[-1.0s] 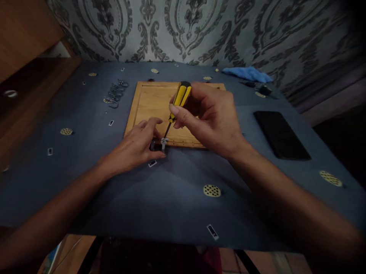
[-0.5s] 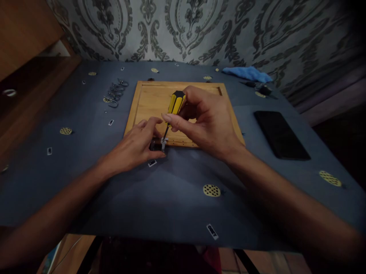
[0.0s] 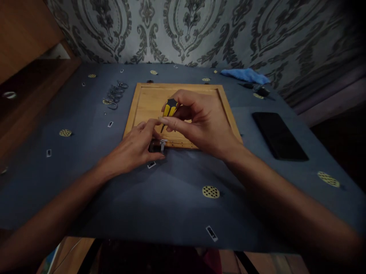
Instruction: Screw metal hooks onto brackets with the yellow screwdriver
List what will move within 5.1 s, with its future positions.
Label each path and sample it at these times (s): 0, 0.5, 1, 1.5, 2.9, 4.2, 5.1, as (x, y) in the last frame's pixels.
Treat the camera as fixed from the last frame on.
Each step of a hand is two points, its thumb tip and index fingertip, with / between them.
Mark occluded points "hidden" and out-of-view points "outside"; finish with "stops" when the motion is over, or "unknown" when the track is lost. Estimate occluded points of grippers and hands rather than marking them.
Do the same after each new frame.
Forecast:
yellow and black screwdriver: (172, 114) (173, 113) (172, 114) (168, 115) (174, 113) (164, 107) (175, 110)

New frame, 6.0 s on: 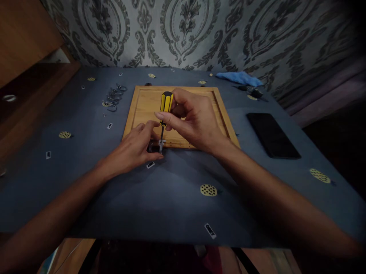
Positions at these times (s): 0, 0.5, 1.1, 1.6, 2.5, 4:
yellow and black screwdriver: (165, 113) (161, 108) (166, 108) (171, 110) (164, 112) (180, 112)
right hand: (147, 112)/(171, 116) (143, 104)/(164, 109) (148, 104)/(173, 108) (154, 110)/(177, 115) (148, 115)/(166, 116) (165, 115)/(179, 115)

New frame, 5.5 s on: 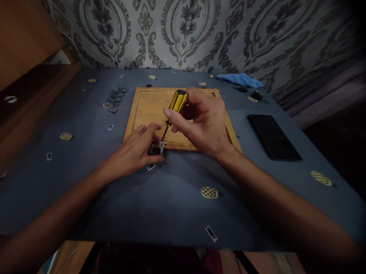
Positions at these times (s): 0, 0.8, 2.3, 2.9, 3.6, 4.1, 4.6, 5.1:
yellow and black screwdriver: (174, 111) (171, 116) (167, 113) (184, 111) (185, 112) (188, 117) (186, 120) (183, 124)
left hand: (161, 157)/(163, 131) (161, 156)/(163, 133) (161, 156)/(162, 134) (162, 157)/(163, 132) (159, 154)/(158, 128) (94, 107)/(96, 102) (103, 117)/(105, 111) (105, 117)/(107, 119)
right hand: (157, 110)/(179, 117) (153, 119)/(178, 122) (152, 115)/(169, 112) (168, 113)/(185, 113) (170, 112)/(185, 114) (187, 109)/(194, 102) unknown

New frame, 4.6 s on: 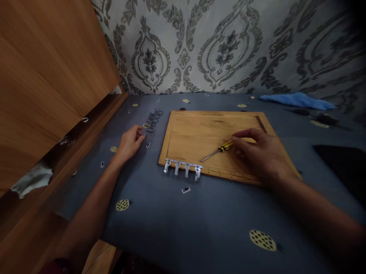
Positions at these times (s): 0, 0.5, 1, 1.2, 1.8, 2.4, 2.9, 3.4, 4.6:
small metal screw: hidden hidden hidden (212, 178) (228, 183) (228, 169) (225, 165) (226, 165) (202, 170)
left hand: (143, 136)/(145, 131) (144, 136)/(145, 137) (154, 136)/(154, 139) (204, 169)/(203, 175) (224, 180)/(228, 187) (210, 178)/(207, 155) (199, 188)/(204, 156) (196, 183)/(202, 155) (196, 182)/(203, 157)

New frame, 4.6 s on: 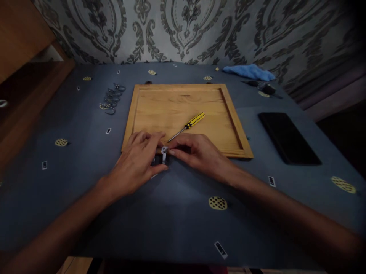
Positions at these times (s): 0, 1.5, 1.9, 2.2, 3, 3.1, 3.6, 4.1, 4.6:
left hand: (163, 163)/(168, 136) (164, 163)/(166, 148) (165, 163)/(167, 148) (165, 163)/(167, 146) (164, 163)/(167, 138) (164, 163)/(167, 138) (164, 164)/(166, 135) (163, 164)/(170, 136) (165, 163)/(170, 135)
right hand: (169, 150)/(167, 155) (167, 152)/(169, 157) (166, 152)/(168, 156) (163, 148)/(172, 155) (174, 160)/(166, 156) (174, 160)/(165, 157) (173, 160)/(165, 159) (172, 160)/(164, 159) (181, 154)/(169, 152)

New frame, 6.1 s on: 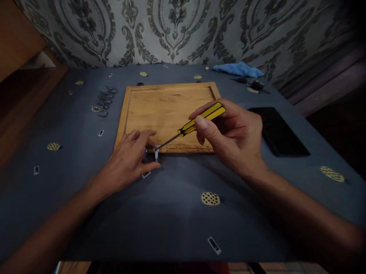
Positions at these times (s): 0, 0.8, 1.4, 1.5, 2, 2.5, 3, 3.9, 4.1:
yellow and black screwdriver: (193, 126) (182, 130) (147, 119) (149, 119) (152, 119) (161, 106) (155, 116) (156, 123) (154, 122)
right hand: (190, 116)/(192, 126) (170, 128)/(183, 132) (127, 121)/(134, 110) (131, 113)/(133, 106) (129, 123)/(148, 111) (122, 100)/(177, 105) (123, 115)/(166, 116) (133, 133)/(152, 118) (138, 125)/(145, 119)

